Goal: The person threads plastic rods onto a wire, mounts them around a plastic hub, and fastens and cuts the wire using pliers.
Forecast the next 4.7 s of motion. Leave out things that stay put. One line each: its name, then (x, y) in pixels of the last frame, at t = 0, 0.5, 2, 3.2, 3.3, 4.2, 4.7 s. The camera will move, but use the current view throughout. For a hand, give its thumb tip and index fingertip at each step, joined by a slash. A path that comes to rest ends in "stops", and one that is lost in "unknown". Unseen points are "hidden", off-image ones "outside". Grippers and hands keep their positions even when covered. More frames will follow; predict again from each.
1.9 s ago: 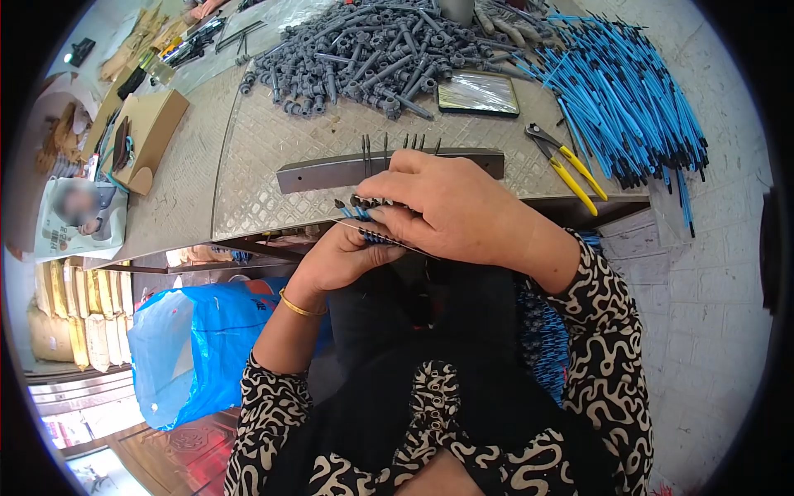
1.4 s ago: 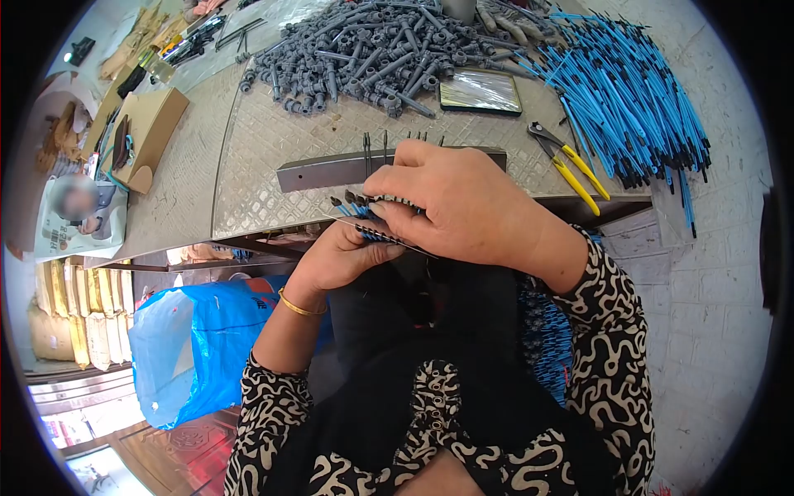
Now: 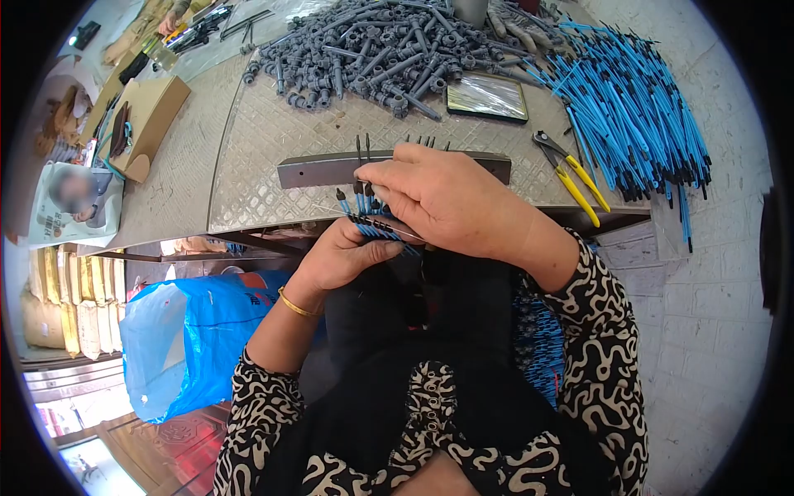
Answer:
bundle of blue and black plastic rods: (377, 221) (381, 223) (372, 211) (369, 203) stops
thin metal wire: (382, 227) (385, 227) hidden (360, 201) stops
left hand: (396, 249)/(412, 235) (398, 252)/(416, 239) (390, 241)/(404, 226) (382, 234)/(399, 218) stops
right hand: (391, 194)/(370, 173) (395, 196)/(376, 182) (399, 171)/(409, 164) (482, 93)/(487, 91) (487, 94)/(494, 93) (470, 143)/(459, 137) (458, 142)/(445, 134)

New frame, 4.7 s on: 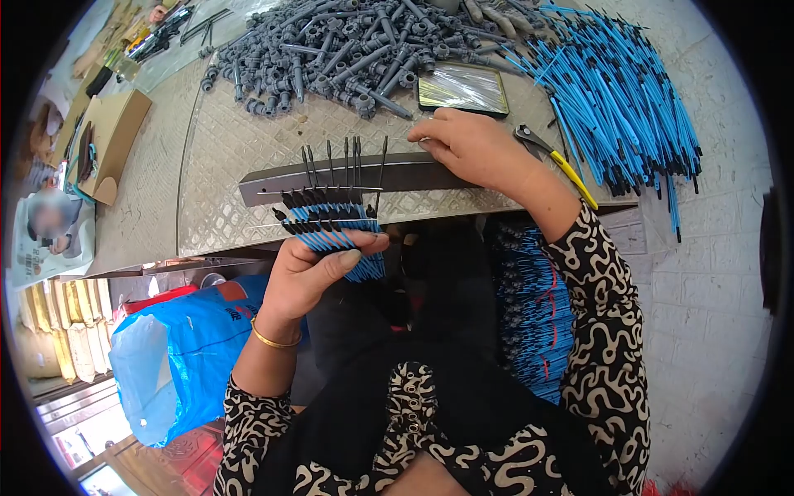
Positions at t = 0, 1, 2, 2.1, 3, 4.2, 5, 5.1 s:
bundle of blue and black plastic rods: (337, 223) (331, 218) (311, 219) (311, 219) (345, 339) (345, 325) (343, 301) (344, 298)
thin metal wire: (328, 222) (316, 225) (286, 203) (285, 205) (300, 386) (324, 264) (319, 242) (317, 247)
thin metal wire: (320, 190) (313, 189) (296, 183) (294, 183) (333, 390) hidden hidden hidden
left hand: (354, 258)/(372, 239) (351, 258)/(369, 237) (310, 256)/(335, 239) (309, 257)/(334, 240) (343, 393)/(359, 383) (340, 311)/(338, 279) (230, 128)/(236, 135) (235, 102)/(235, 100)
right hand: (432, 145)/(418, 136) (380, 141)/(373, 134) (314, 146)/(313, 142) (308, 148)/(310, 147) (383, 274)/(376, 266) (330, 320)/(331, 303) (324, 299)/(327, 297) (326, 298)/(328, 297)

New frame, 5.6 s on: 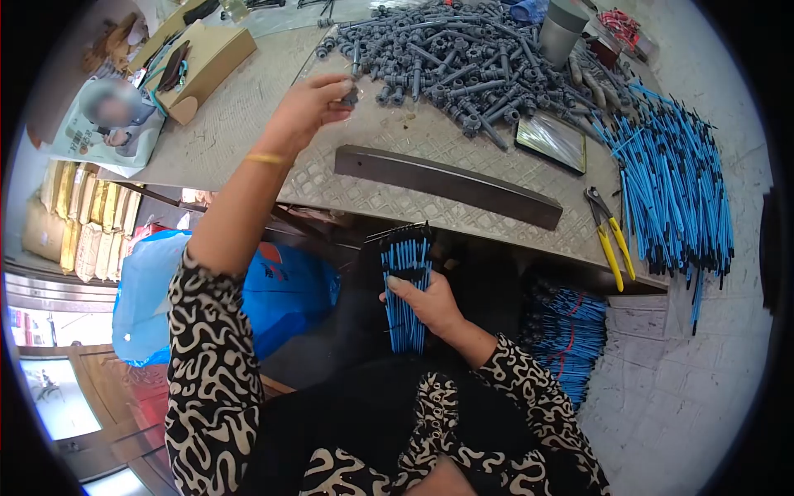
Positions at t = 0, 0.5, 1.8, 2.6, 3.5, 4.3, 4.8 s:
bundle of blue and black plastic rods: (407, 285) (395, 294) (393, 293) (400, 298) stops
grey plastic hub: (350, 95) (351, 230) (357, 230) (372, 231) (375, 245) (381, 233) (381, 236)
left hand: (346, 83)/(352, 81) (338, 215)/(360, 207) (361, 249)/(368, 221) (371, 253)/(371, 226) (371, 264)/(381, 239) (389, 254)/(383, 228) (387, 258)/(390, 234)
right hand: (391, 280)/(390, 279) (379, 287)/(379, 285) (376, 289)/(377, 288) (394, 278)/(381, 289) (395, 285)/(374, 300) (400, 290)/(408, 273) (403, 275)/(395, 278)

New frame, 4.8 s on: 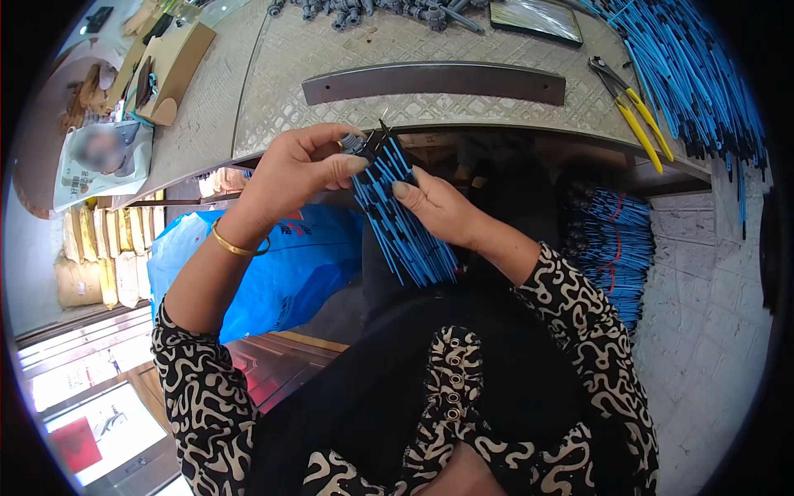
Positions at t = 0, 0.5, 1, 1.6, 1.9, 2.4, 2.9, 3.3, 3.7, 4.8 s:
bundle of blue and black plastic rods: (397, 211) (417, 204) (416, 208) (414, 219) (426, 219) (424, 227) (419, 219) (413, 219) (415, 224) (412, 227)
grey plastic hub: (352, 144) (377, 119) (375, 125) (375, 141) (395, 139) (387, 146) (387, 140) (380, 140) (375, 147) (375, 154)
thin metal wire: (375, 136) (410, 109) (399, 128) (401, 135) (424, 138) (420, 145) (415, 137) (414, 138) (404, 142) (400, 149)
left hand: (363, 164)/(366, 141) (395, 134)/(394, 119) (382, 146)/(388, 129) (398, 163)/(398, 147) (414, 164)/(417, 146) (398, 174)/(410, 147) (402, 164)/(409, 142) (399, 164)/(403, 146) (387, 167)/(397, 152) (405, 166)/(399, 159)
right hand: (394, 183)/(393, 192) (416, 183)/(432, 183) (415, 183)/(408, 192) (410, 191)/(406, 200) (423, 211)/(438, 205) (418, 214)/(424, 218) (413, 210)/(422, 175) (410, 220)/(427, 149) (416, 209)/(416, 198) (410, 210)/(426, 209)

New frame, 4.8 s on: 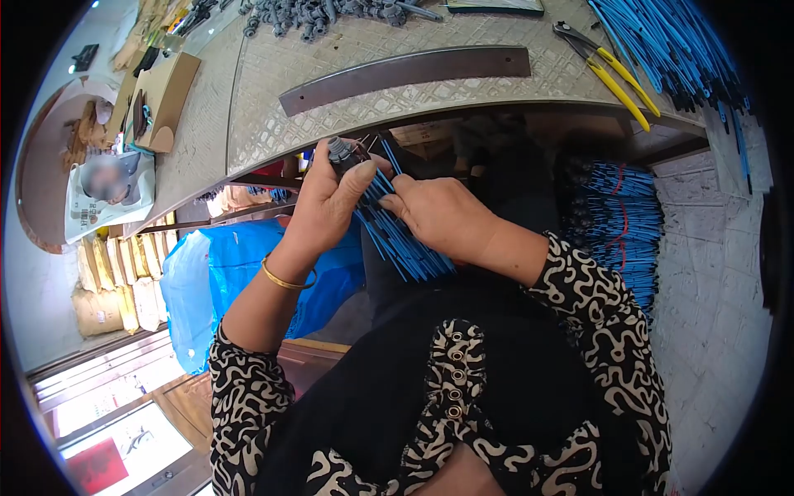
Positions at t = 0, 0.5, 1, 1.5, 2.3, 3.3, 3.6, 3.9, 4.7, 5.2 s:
bundle of blue and black plastic rods: (388, 217) (391, 216) (385, 212) (380, 228) (358, 242) (344, 255) (336, 262) (336, 272) (433, 236) (431, 228)
grey plastic hub: (341, 153) (344, 145) (329, 149) (328, 168) (301, 188) (285, 212) (270, 224) (247, 260) (408, 210) (408, 204)
thin metal wire: (367, 144) (372, 142) (356, 151) (359, 160) hidden hidden hidden hidden (426, 211) (426, 201)
left hand: (369, 159)/(367, 154) (369, 150)/(369, 151) (340, 147)/(356, 145) (370, 165)/(354, 164) (340, 181)/(331, 184) (318, 199)/(307, 203) (300, 212)/(291, 217) (271, 244)/(261, 248) (438, 215)/(418, 206) (436, 211)/(421, 199)
right hand: (385, 201)/(404, 199) (388, 201)/(401, 192) (379, 188)/(388, 186) (383, 208)/(394, 202) (369, 231)/(369, 219) (352, 243)/(332, 215) (371, 188)/(365, 167) (354, 245)/(350, 241) (437, 217)/(443, 200) (432, 199)/(433, 185)

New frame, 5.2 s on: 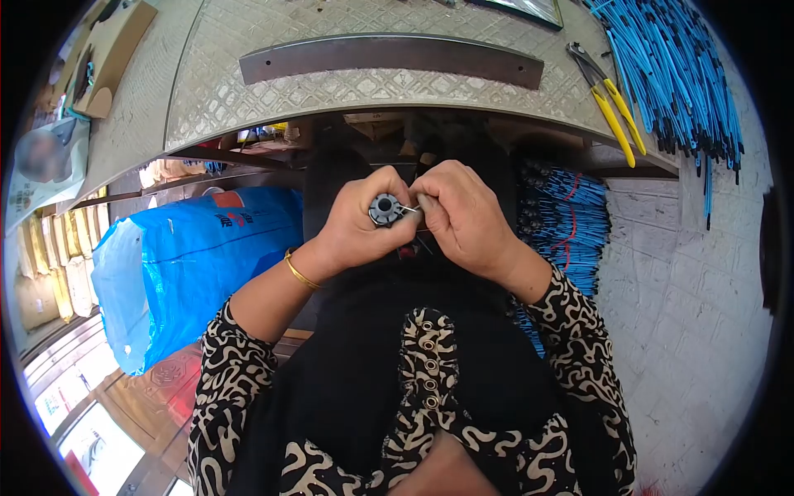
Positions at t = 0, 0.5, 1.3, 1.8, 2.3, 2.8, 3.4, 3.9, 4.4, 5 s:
bundle of blue and black plastic rods: (409, 238) (409, 237) (415, 229) (414, 241) (430, 252) (433, 249) (436, 242) (419, 241) (424, 244) (426, 224)
grey plastic hub: (385, 208) (386, 202) (389, 188) (395, 195) (418, 217) (424, 218) (427, 220) (426, 238) (441, 247) (447, 228)
yellow-handled pliers: (605, 98) (605, 98) (605, 98) (608, 109) (500, 227) (501, 228) (503, 231) (501, 264) (514, 272) (518, 262)
thin metal wire: (408, 208) (407, 203) (415, 191) (419, 201) (439, 221) (443, 222) (447, 224) (445, 245) (458, 254) (462, 239)
left hand: (417, 219)/(401, 204) (415, 215)/(399, 202) (422, 197)/(407, 192) (419, 211)/(407, 202) (441, 237)/(429, 218) (443, 235)/(434, 213) (445, 241)/(434, 219) (436, 292)/(437, 240) (430, 294)/(453, 251) (430, 254)/(456, 234)
right hand: (417, 208)/(421, 193) (416, 201)/(418, 192) (522, 148)/(534, 128) (595, 144)/(599, 147) (525, 257)/(508, 236) (528, 259)/(514, 234) (520, 268)/(518, 237) (522, 272)/(525, 283) (536, 277)/(541, 289) (542, 265)/(542, 281)

